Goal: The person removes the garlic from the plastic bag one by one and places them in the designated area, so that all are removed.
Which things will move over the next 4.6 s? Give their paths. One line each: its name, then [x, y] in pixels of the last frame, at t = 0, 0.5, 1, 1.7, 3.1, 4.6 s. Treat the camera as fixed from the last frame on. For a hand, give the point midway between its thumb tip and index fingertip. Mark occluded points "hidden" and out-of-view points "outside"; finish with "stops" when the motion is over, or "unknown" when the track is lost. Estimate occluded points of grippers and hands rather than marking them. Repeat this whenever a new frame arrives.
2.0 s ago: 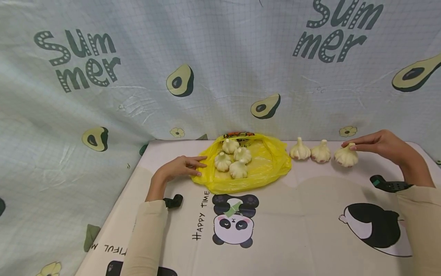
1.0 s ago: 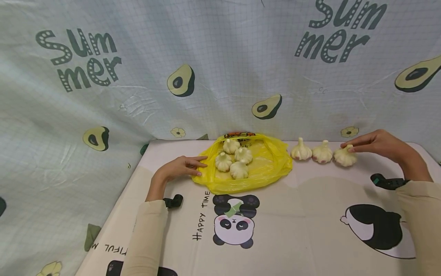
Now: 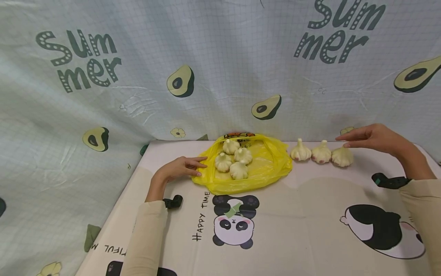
white garlic bulb: [243, 156] [243, 156] [243, 156] [243, 156] [245, 158] [269, 160]
right hand: [337, 143] [312, 145] [277, 149] [245, 147] [239, 153] [264, 152]

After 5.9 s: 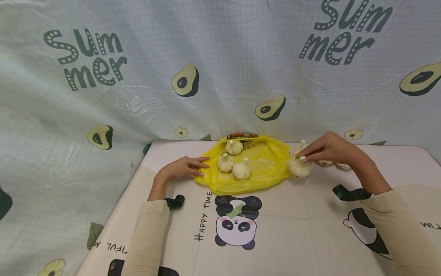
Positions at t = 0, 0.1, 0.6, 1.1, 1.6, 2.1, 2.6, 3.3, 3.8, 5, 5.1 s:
white garlic bulb: [300, 167] [304, 168] [312, 172] [309, 171] stops
right hand: [299, 159] [304, 161] [312, 163] [309, 163] [307, 161] [306, 159] [305, 158] [280, 155] [258, 156] [240, 162] [240, 160]

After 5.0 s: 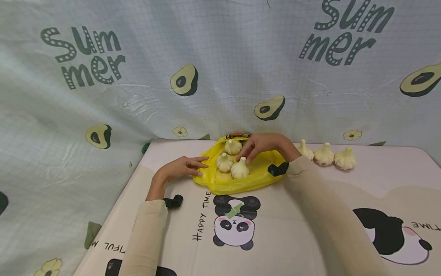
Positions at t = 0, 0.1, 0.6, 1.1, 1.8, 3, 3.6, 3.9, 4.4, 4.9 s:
white garlic bulb: [240, 169] [240, 169] [238, 171] [238, 171] [244, 168] [286, 164] [307, 170] [314, 171] [325, 171] [330, 171]
right hand: [239, 162] [239, 160] [234, 162] [230, 166] [236, 164] [279, 159] [301, 164] [308, 166] [320, 164] [326, 164]

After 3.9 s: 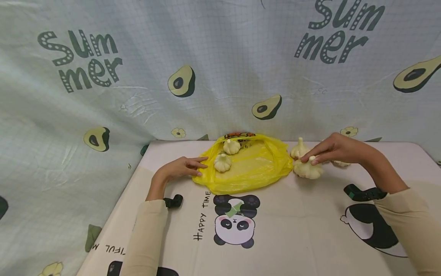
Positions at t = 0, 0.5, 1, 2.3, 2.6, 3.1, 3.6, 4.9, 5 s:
white garlic bulb: [311, 169] [322, 168] [327, 168] [327, 168] [327, 170] [325, 170] [330, 168] stops
right hand: [305, 163] [317, 162] [323, 161] [324, 163] [323, 164] [320, 164] [320, 162] [249, 136] [244, 137]

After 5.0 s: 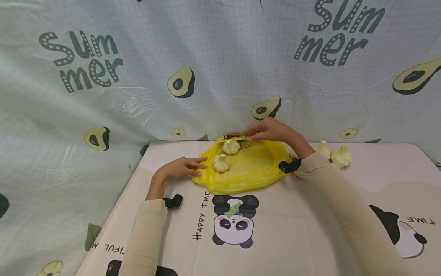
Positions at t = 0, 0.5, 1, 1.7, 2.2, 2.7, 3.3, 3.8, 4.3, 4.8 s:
white garlic bulb: [231, 147] [231, 148] [230, 150] [239, 155] [253, 162] [259, 170] [270, 172] [278, 173] [283, 174] [292, 175]
right hand: [243, 138] [227, 143] [223, 146] [233, 150] [246, 155] [251, 162] [264, 164] [271, 165] [278, 166] [287, 167]

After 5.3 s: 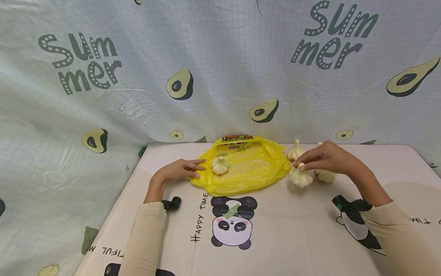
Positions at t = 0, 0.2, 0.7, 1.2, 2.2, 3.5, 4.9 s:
white garlic bulb: [300, 176] [303, 175] [315, 175] [327, 175] [354, 175] [343, 176] [345, 176]
right hand: [297, 168] [301, 168] [311, 167] [326, 165] [352, 164] [340, 166] [240, 154]

